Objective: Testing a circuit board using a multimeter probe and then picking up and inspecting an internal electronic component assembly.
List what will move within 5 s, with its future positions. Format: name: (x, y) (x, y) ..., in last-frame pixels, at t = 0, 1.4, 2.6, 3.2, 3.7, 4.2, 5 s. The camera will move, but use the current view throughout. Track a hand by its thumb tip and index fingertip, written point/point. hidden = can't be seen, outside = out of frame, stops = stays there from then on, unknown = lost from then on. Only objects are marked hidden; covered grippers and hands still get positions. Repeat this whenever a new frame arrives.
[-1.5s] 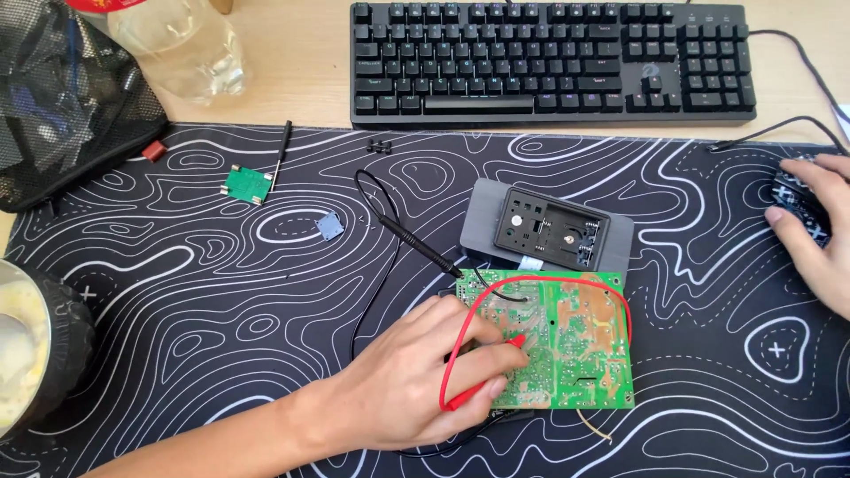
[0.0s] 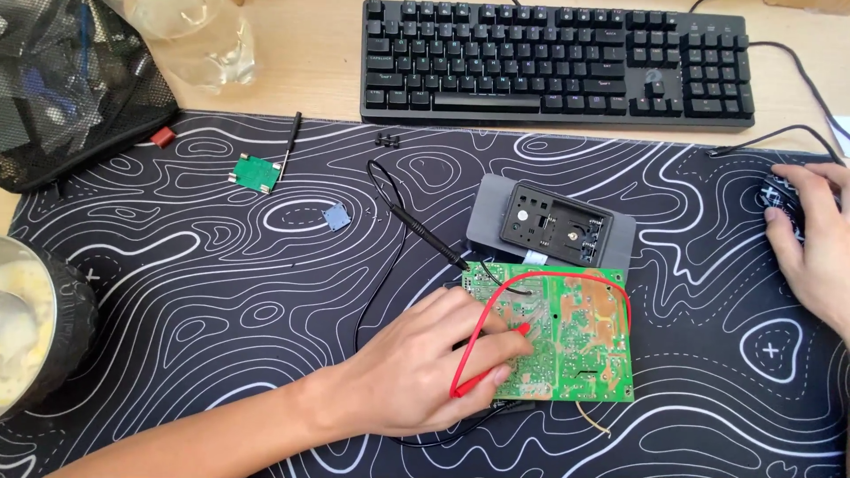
red multimeter probe: (489, 364) (640, 382) (609, 341) (629, 327) (649, 313) (682, 333) (668, 348)
black patterned computer mouse: (794, 207) (821, 215) stops
left hand: (504, 368)/(522, 350) (596, 370)/(576, 338) (482, 298)/(451, 337) (480, 300)/(448, 334) (480, 296)/(451, 325) stops
right hand: (776, 207)/(782, 165) (596, 375)/(599, 360) (601, 350)/(574, 323) (614, 332)/(594, 308) (639, 318)/(623, 293) (676, 332)/(653, 321) (635, 347)/(619, 332)

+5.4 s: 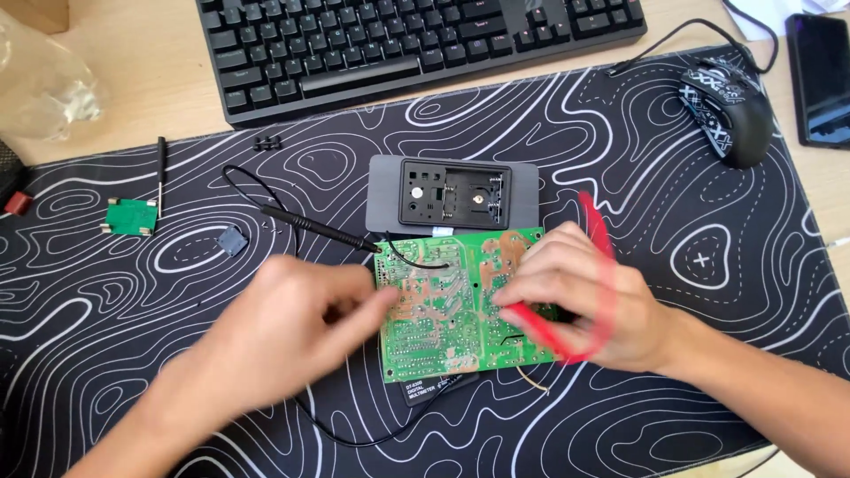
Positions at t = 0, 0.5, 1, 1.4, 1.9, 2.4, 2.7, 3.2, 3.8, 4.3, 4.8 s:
red multimeter probe: (538, 327) (500, 381) (484, 381) (399, 305) (427, 341) (395, 321) (412, 328) (492, 354) (591, 224) (516, 378) (510, 389)
left hand: (397, 298)/(359, 338) (489, 375)/(477, 359) (467, 358)/(458, 354) (413, 316)/(409, 300) (432, 356)/(434, 342) (410, 327)/(400, 325) (420, 341)/(416, 333) (493, 367)/(479, 335) (389, 271)/(336, 323) (516, 446)/(493, 392) (469, 383)/(480, 378)
right hand: (499, 317)/(497, 299) (493, 357)/(479, 333) (483, 357)/(470, 316) (494, 372)/(471, 303) (489, 365)/(473, 294) (491, 365)/(475, 292) (492, 364)/(473, 294) (485, 360)/(473, 312) (537, 251)/(543, 237) (501, 373)/(468, 330) (491, 357)/(472, 330)

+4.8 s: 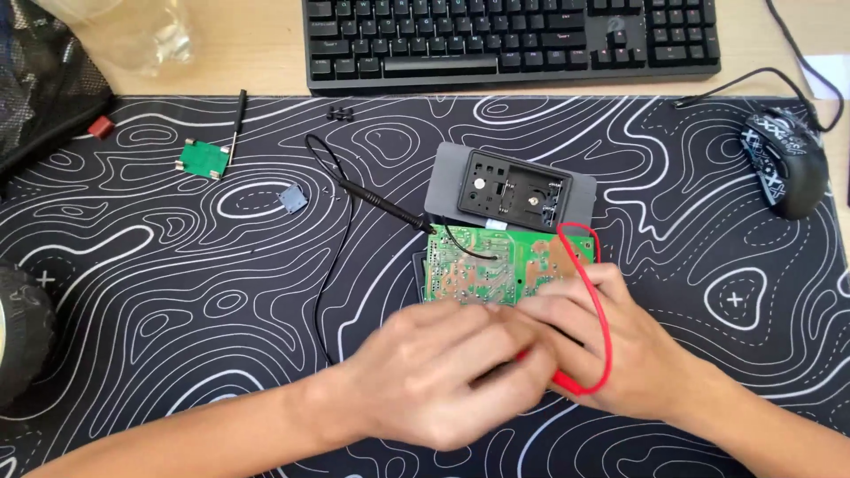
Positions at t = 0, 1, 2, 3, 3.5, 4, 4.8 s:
red multimeter probe: (554, 374) (464, 328) (448, 331) (448, 337) (443, 331) stops
black patterned computer mouse: (786, 161) (769, 151) (764, 150) (764, 150) (765, 148) (766, 149) (773, 149)
left hand: (533, 354)/(536, 355) (475, 336)/(480, 326) (463, 327)/(462, 331) (463, 327)/(459, 337) (459, 325)/(457, 333) stops
right hand: (529, 346)/(514, 318) (755, 163)/(761, 113) (748, 160)/(753, 115) (751, 161)/(755, 112) (750, 161)/(753, 113) (750, 160)/(755, 113) (757, 164)/(785, 112)

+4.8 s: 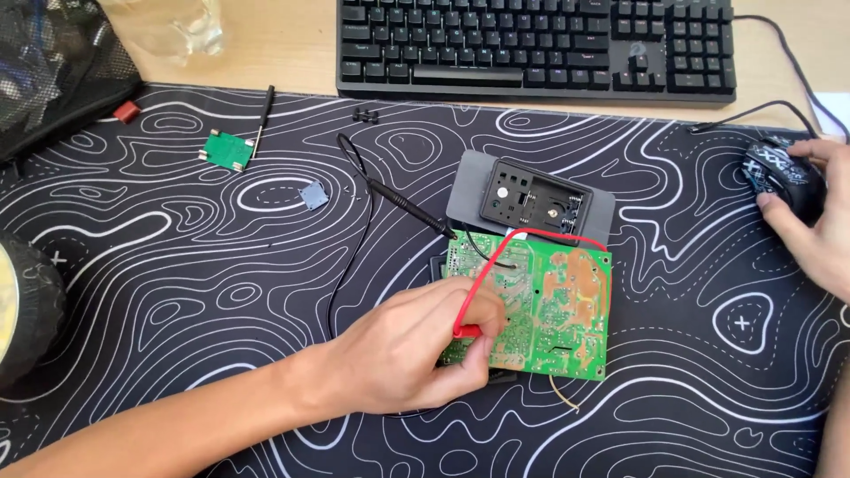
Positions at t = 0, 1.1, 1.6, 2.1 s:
red multimeter probe: (470, 332) (482, 319) (465, 324) (476, 320)
left hand: (483, 333)/(484, 337) (495, 323)/(490, 321) (484, 323)/(475, 331) (493, 322)/(489, 323)
right hand: (768, 195)/(797, 147) (766, 204)/(774, 156) unknown

